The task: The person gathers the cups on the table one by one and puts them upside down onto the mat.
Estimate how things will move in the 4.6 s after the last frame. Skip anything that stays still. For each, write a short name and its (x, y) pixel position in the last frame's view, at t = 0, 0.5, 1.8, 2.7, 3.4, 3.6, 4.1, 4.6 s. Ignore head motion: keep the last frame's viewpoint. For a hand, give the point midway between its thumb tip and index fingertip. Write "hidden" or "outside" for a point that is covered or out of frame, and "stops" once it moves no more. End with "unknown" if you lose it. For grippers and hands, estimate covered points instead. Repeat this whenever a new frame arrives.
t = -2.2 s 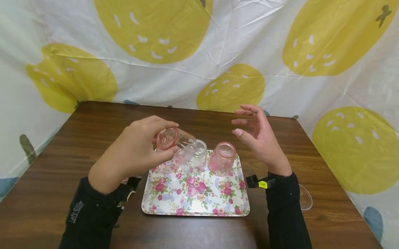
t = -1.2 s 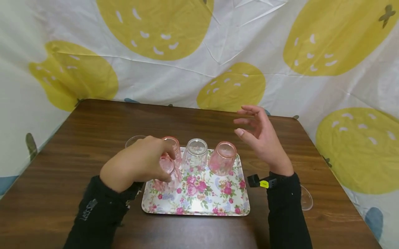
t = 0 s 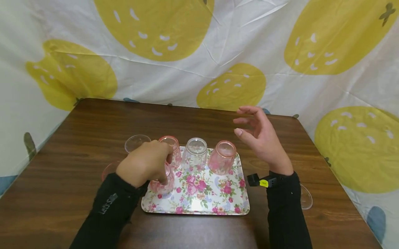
pink transparent cup: (163, 179) (162, 182) (162, 194) (161, 190) stops
clear transparent cup: (137, 143) (137, 143) (137, 143) (137, 143) (137, 143) (137, 143) (144, 152) (144, 150)
left hand: (167, 170) (167, 171) (165, 183) (162, 152) (154, 141) (154, 143) (151, 146) (151, 145)

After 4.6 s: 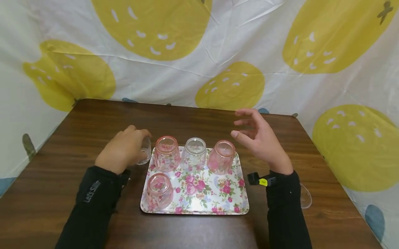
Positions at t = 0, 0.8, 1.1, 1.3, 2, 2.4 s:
clear transparent cup: (142, 150) (141, 139) (143, 133) (146, 128) (174, 125) (187, 129)
left hand: (150, 146) (149, 136) (151, 131) (152, 127) (168, 127) (175, 130)
right hand: (229, 122) (229, 123) (228, 123) (228, 124) (222, 124) (218, 124)

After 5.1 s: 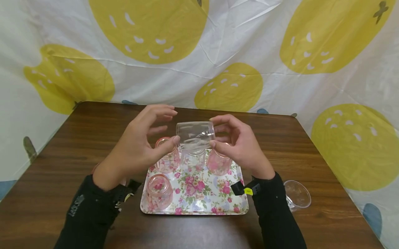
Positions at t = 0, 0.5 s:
clear transparent cup: (195, 136) (188, 148)
left hand: (176, 128) (168, 123)
right hand: (207, 133) (194, 141)

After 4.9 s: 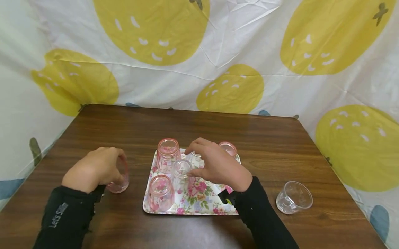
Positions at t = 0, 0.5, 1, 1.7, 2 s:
pink transparent cup: (117, 176) (118, 175) (124, 159) (136, 138) (148, 129)
left hand: (127, 170) (127, 168) (132, 155) (140, 135) (148, 129)
right hand: (185, 162) (186, 162) (186, 159) (189, 155) (189, 148)

